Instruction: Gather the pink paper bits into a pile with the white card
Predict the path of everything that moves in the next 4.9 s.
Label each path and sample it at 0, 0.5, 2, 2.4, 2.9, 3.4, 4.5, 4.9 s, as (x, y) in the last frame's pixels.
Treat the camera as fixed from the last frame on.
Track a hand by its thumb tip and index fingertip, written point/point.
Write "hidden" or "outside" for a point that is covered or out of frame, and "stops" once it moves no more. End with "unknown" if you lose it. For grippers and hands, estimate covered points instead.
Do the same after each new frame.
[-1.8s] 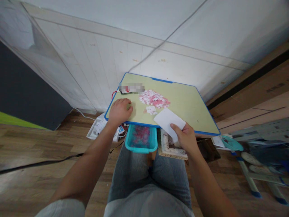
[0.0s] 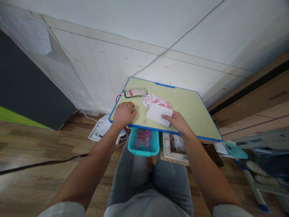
white card: (159, 115) (158, 118) (180, 118) (178, 117) (168, 111) (171, 111) (171, 112) (167, 108)
right hand: (162, 117)/(161, 115) (161, 121)/(159, 119) (183, 120)/(182, 117) (181, 119)/(180, 116) (172, 113)/(171, 111) (175, 114)/(174, 112) (174, 116)/(174, 115) (170, 110)/(169, 108)

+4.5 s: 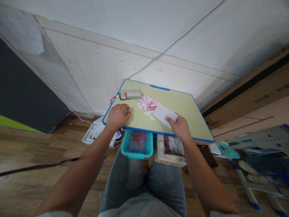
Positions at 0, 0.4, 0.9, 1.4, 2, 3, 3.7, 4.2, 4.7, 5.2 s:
white card: (165, 115) (161, 110) (170, 116) (178, 118) (169, 116) (187, 128) (184, 123) (176, 118) (173, 118) (169, 113)
left hand: (129, 112)/(130, 109) (129, 112)/(130, 109) (129, 112)/(130, 109) (129, 112)/(130, 109) (130, 112)/(130, 109) (130, 112)/(130, 109) (125, 107)/(123, 103) stops
right hand: (168, 118)/(168, 117) (164, 112)/(163, 110) (172, 116)/(173, 116) (180, 118)/(179, 117) (173, 117)/(173, 116) (191, 131)/(188, 129) (188, 128)/(187, 124) (179, 123)/(177, 121) (177, 123)/(175, 122) (173, 118)/(171, 117)

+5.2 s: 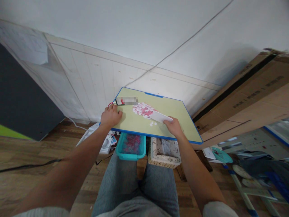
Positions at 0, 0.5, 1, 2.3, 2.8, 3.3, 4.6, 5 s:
white card: (161, 118) (159, 118) (158, 116) (166, 122) (169, 125) (172, 127) (164, 118) (164, 117)
left hand: (121, 111)/(118, 107) (132, 113)/(134, 111) (138, 115)/(138, 114) stops
right hand: (164, 121)/(163, 121) (161, 120)/(160, 119) (162, 119)/(160, 117) (168, 123)/(166, 122) (170, 126)/(168, 125) (171, 127)/(169, 127) (169, 121)/(168, 122) (169, 120)/(168, 121)

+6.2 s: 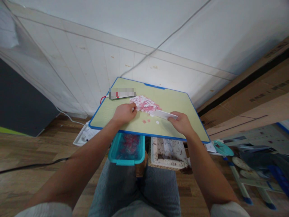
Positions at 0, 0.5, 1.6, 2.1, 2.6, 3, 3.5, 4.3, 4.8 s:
white card: (164, 115) (170, 115) (167, 115) (167, 117) (173, 117) (173, 117) (175, 123) (177, 124) (182, 126)
right hand: (171, 118)/(168, 117) (174, 119)/(172, 117) (172, 118)/(170, 117) (172, 118)/(170, 119) (178, 119)/(176, 120) (178, 120)/(176, 120) (179, 125)/(177, 125) (181, 126)/(179, 126) (186, 131)/(184, 130)

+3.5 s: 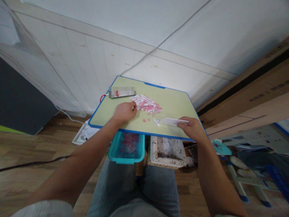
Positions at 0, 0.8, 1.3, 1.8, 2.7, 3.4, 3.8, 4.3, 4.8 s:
white card: (174, 122) (176, 123) (181, 125) (179, 125) (182, 135) (179, 128) (169, 130) (161, 133) (158, 123)
left hand: (135, 109)/(135, 108) (135, 109)/(135, 108) (135, 109)/(135, 108) (135, 109)/(134, 107) (134, 109)/(133, 107) (126, 112)/(125, 109) (126, 113)/(128, 110) (124, 111)/(123, 112) (123, 110)/(123, 111)
right hand: (178, 124)/(177, 124) (180, 125)/(179, 125) (185, 130)/(183, 129) (184, 128)/(182, 127) (188, 139)/(185, 140) (182, 133)/(182, 129) (172, 134)/(173, 130) (166, 136)/(167, 132) (162, 127)/(164, 123)

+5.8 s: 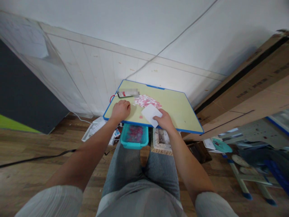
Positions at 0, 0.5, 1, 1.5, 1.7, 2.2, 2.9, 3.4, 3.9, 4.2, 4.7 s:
white card: (152, 115) (154, 117) (178, 105) (168, 97) (171, 98) (163, 104) (164, 103) (165, 106) stops
left hand: (130, 106)/(130, 107) (129, 106)/(129, 107) (130, 107)/(129, 108) (118, 99)/(118, 100) (117, 96)/(116, 94) (118, 81)/(115, 79) (126, 88)/(123, 91) (129, 97)/(127, 92) (129, 96)/(128, 88) stops
right hand: (155, 118)/(155, 114) (158, 121)/(158, 117) (181, 107)/(181, 104) (171, 98)/(171, 96) (172, 100)/(172, 97) (165, 104)/(165, 103) (165, 104)/(166, 103) (166, 106)/(167, 104) (165, 107)/(166, 105) stops

